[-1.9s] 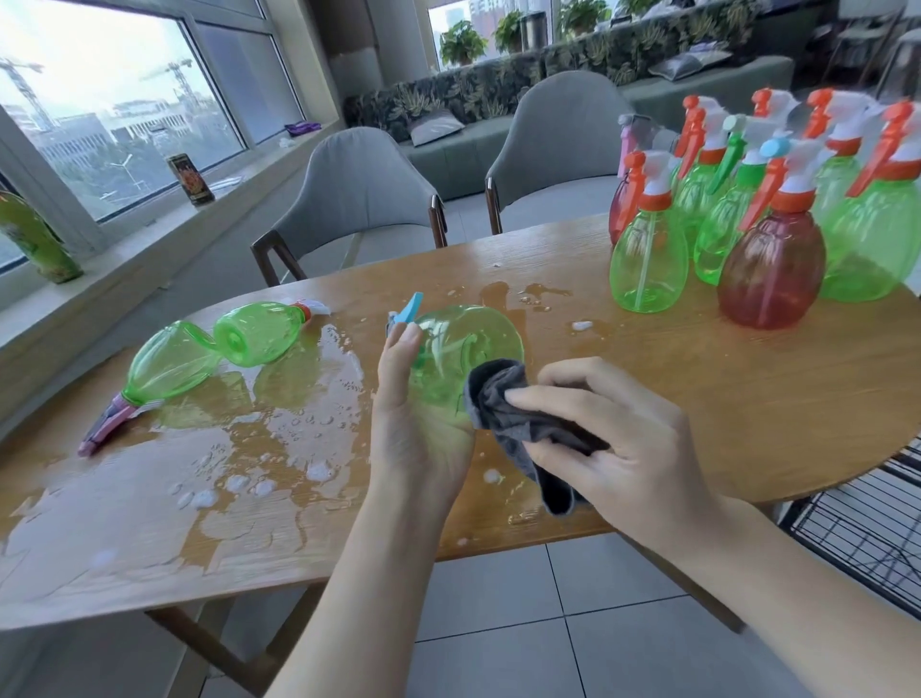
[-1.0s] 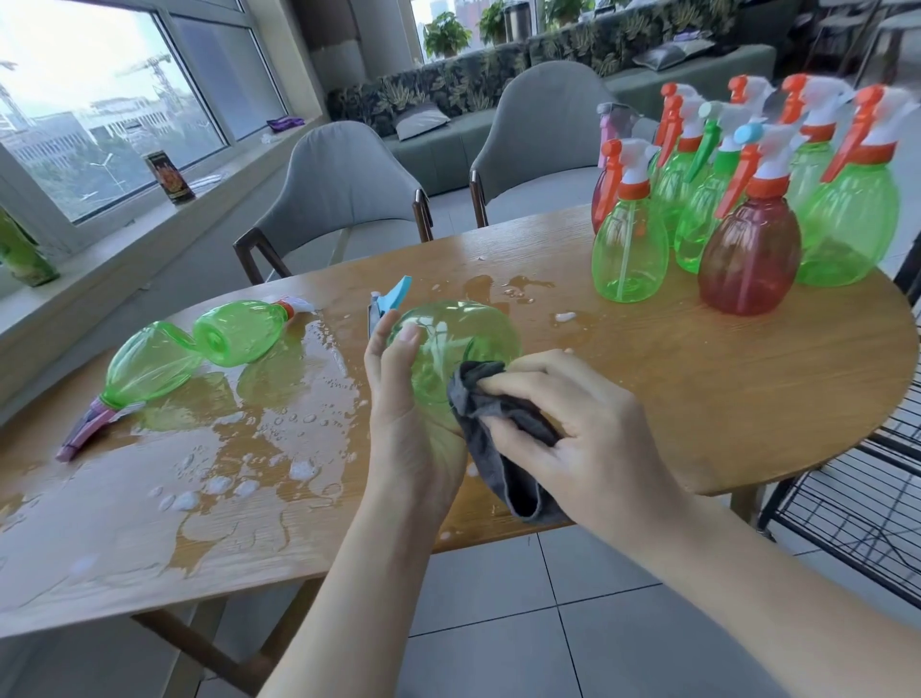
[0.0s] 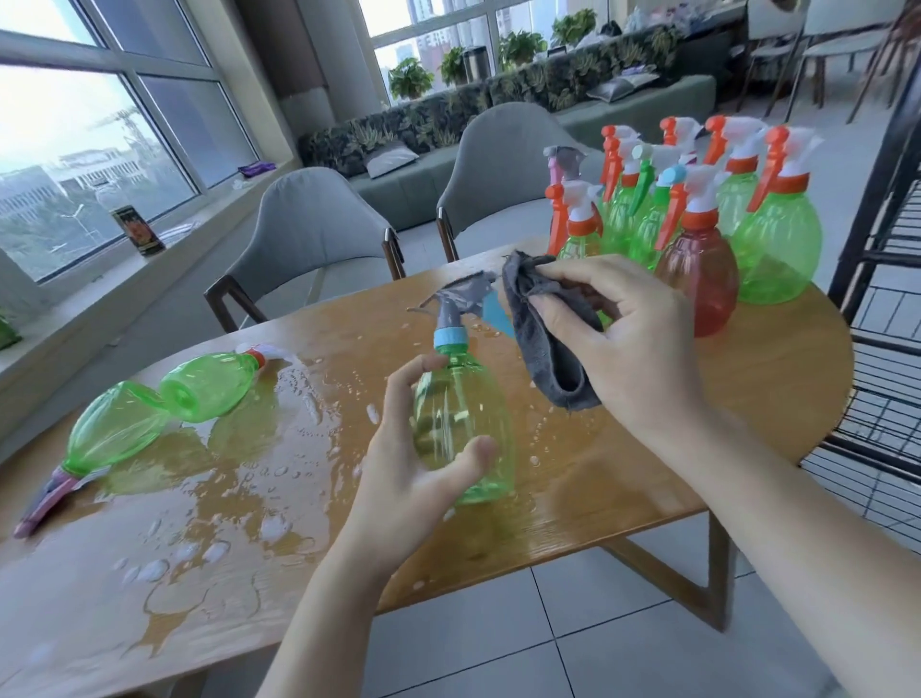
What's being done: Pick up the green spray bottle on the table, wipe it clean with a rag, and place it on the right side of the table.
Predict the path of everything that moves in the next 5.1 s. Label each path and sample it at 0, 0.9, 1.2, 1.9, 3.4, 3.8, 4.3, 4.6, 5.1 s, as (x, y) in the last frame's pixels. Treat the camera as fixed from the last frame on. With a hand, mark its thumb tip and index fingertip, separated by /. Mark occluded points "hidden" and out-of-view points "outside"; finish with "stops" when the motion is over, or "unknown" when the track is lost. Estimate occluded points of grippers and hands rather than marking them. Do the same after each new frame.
green spray bottle with blue trigger: (460, 410) (493, 416) (488, 417) (476, 418) (505, 444) (468, 420) (483, 414) (480, 430) (483, 417)
dark gray rag: (547, 334) (566, 345) (556, 349) (543, 356) (550, 334) (565, 364) (540, 411) (543, 410) (538, 400)
left hand: (496, 441)/(451, 361) (512, 475)/(502, 375) (509, 472)/(491, 372) (497, 465)/(472, 371) (508, 519)/(527, 399) (494, 487)/(481, 374) (504, 479)/(466, 358) (491, 467)/(465, 364) (528, 477)/(460, 360)
right hand: (549, 294)/(546, 270) (566, 322)/(570, 303) (558, 345)/(558, 319) (548, 316)/(528, 326) (567, 321)/(528, 306) (569, 319)/(563, 345) (507, 347)/(504, 362) (486, 351)/(485, 361) (490, 340)/(492, 354)

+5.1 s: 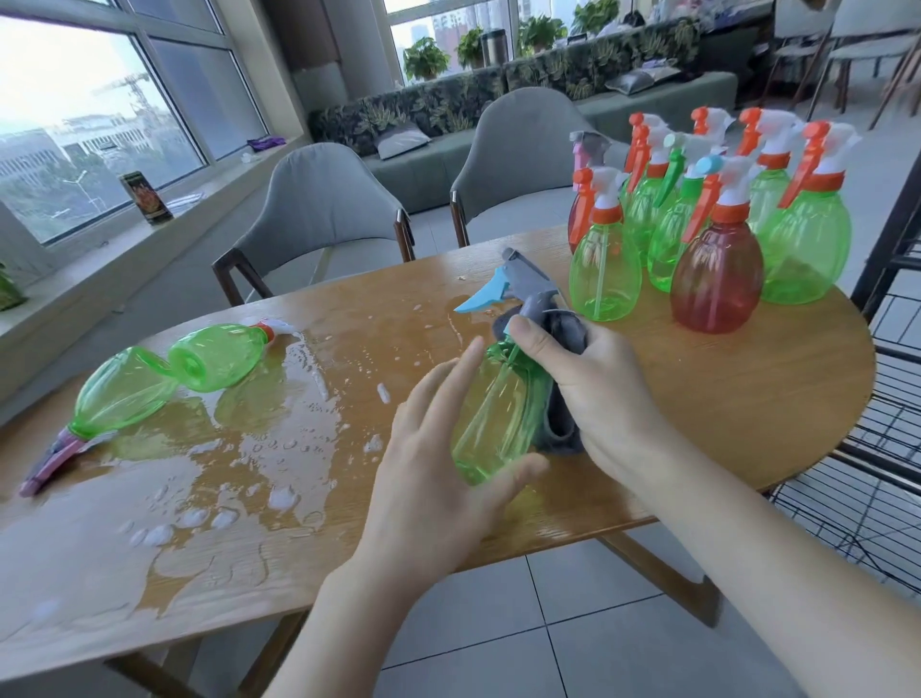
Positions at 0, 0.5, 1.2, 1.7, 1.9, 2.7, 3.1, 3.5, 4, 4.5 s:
dark gray rag: (558, 386) (545, 357) (543, 370) (548, 352) (532, 351) (584, 275) (586, 291) (543, 321) (548, 334) (595, 367)
left hand: (546, 462)/(483, 340) (527, 444)/(476, 339) (543, 434)/(484, 325) (536, 453)/(479, 329) (532, 457)/(484, 340) (532, 463)/(507, 355) (535, 462)/(510, 355) (526, 458)/(501, 356) (519, 455)/(487, 359) (529, 461)/(491, 358)
right hand: (513, 322)/(513, 337) (506, 315)/(505, 345) (548, 308)/(509, 343) (518, 332)/(523, 303) (505, 331)/(502, 312) (573, 250)/(575, 215) (595, 254)/(609, 240) (529, 305)/(536, 293) (536, 305)/(538, 291) (579, 317)/(580, 314)

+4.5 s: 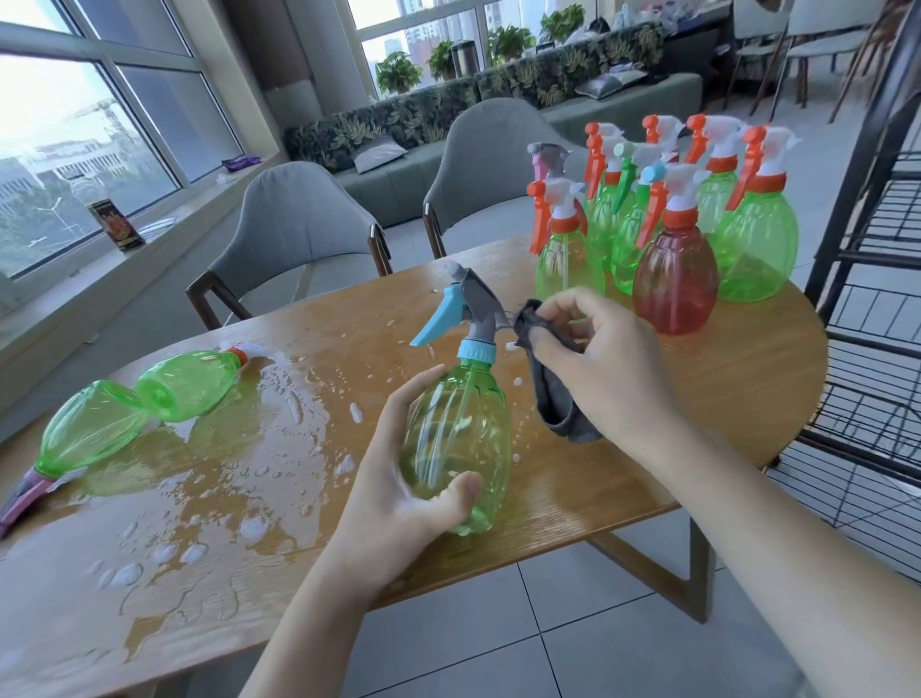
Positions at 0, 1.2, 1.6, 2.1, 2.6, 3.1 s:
green spray bottle with blue trigger: (462, 426) (567, 301) stops
green spray bottle with pink trigger: (85, 429) (85, 429) (85, 429) (78, 432) (55, 457) (235, 470)
dark gray rag: (554, 377) (662, 416) (372, 490) (200, 542) (242, 542) (388, 552)
left hand: (489, 477)/(451, 375) (540, 367)/(457, 292) (201, 435)/(126, 405) (49, 490)/(28, 481) outside (153, 439)/(140, 459)
right hand: (536, 329)/(536, 326) (647, 348)/(659, 348) (341, 426)/(352, 427) (164, 488)/(177, 489) (202, 486)/(212, 484) (341, 476)/(352, 479)

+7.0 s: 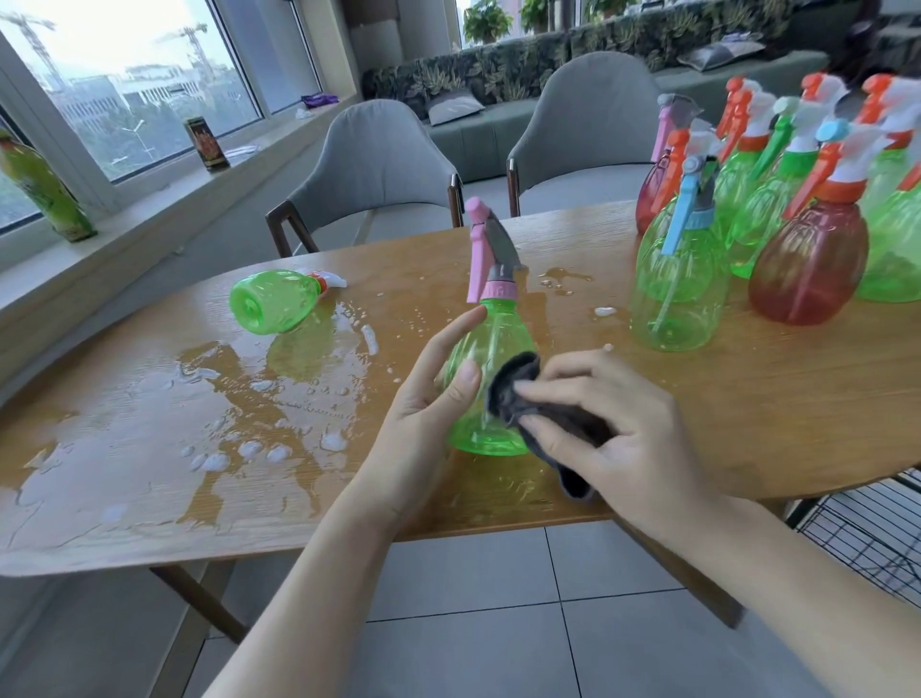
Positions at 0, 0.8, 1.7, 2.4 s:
green spray bottle with pink trigger: (489, 363) (483, 373) (483, 379) (485, 391)
dark gray rag: (548, 419) (545, 412) (546, 400) (543, 381)
left hand: (493, 354)/(493, 306) (466, 359)/(490, 320) (463, 377)/(485, 323) (464, 374)/(491, 330)
right hand: (532, 408)/(526, 380) (532, 402)/(524, 375) (537, 386)/(528, 358) (542, 362)/(531, 332)

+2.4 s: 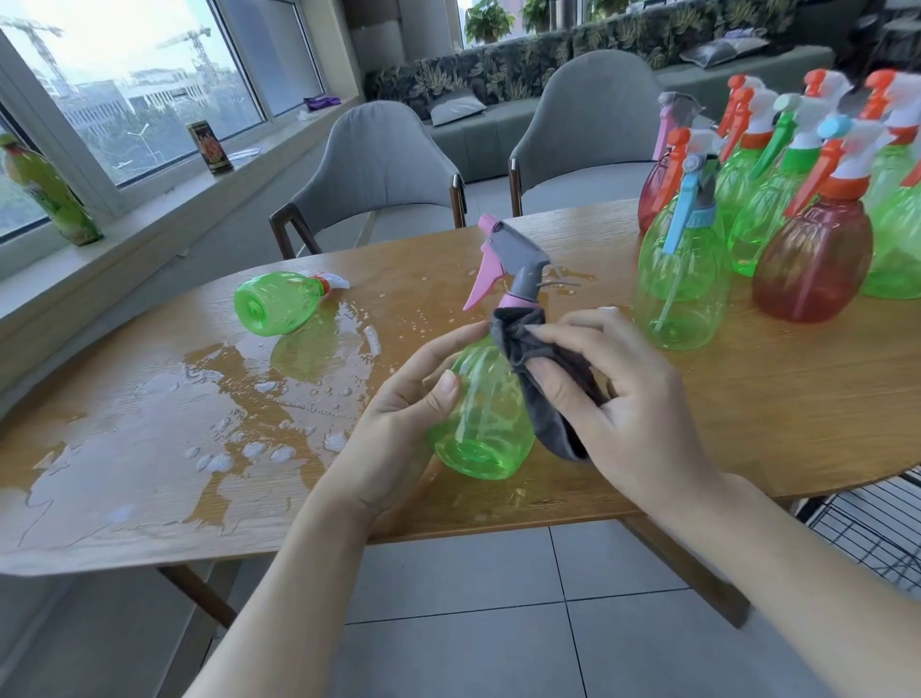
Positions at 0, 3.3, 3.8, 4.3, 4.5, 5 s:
green spray bottle with pink trigger: (486, 391) (478, 377) (479, 359) (478, 386) (462, 381) (469, 372)
dark gray rag: (544, 381) (503, 403) (514, 426) (529, 376) (524, 401) (479, 429)
left hand: (466, 374)/(492, 331) (464, 369)/(476, 326) (456, 356)/(468, 325) (452, 377)/(472, 337) (432, 377)/(465, 335) (420, 376)/(459, 338)
right hand: (543, 362)/(532, 333) (513, 392)/(506, 360) (516, 418)/(510, 398) (530, 360)/(525, 333) (522, 387)/(517, 362) (501, 424)/(485, 400)

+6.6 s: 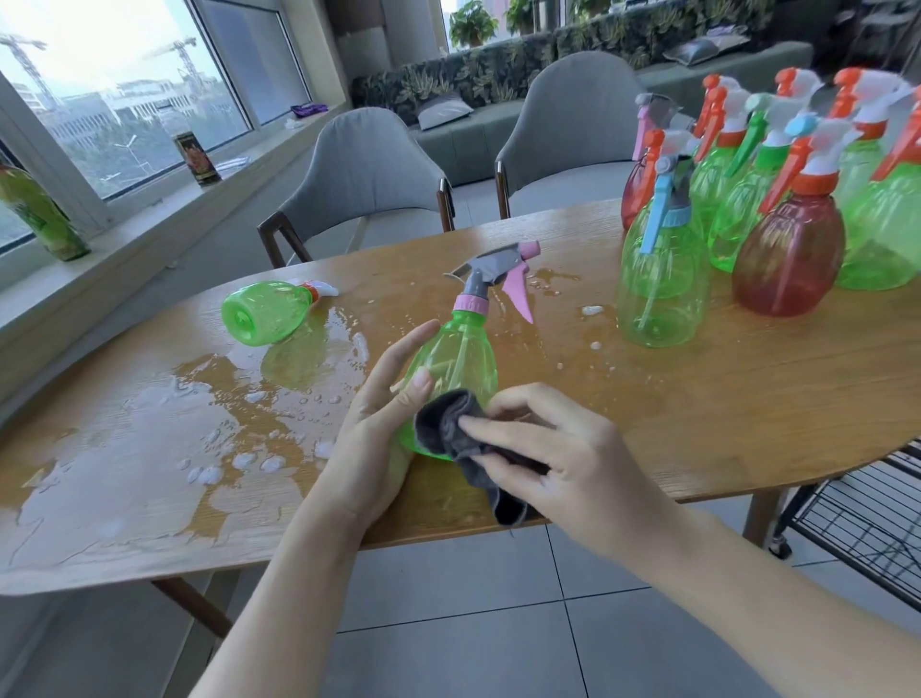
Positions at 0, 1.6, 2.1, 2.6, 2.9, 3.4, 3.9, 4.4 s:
green spray bottle with pink trigger: (455, 370) hidden hidden (465, 355) (464, 359) (520, 366) (521, 372) (486, 383)
dark gray rag: (468, 442) hidden hidden (580, 334) (584, 320) (584, 276) (602, 279) (556, 311)

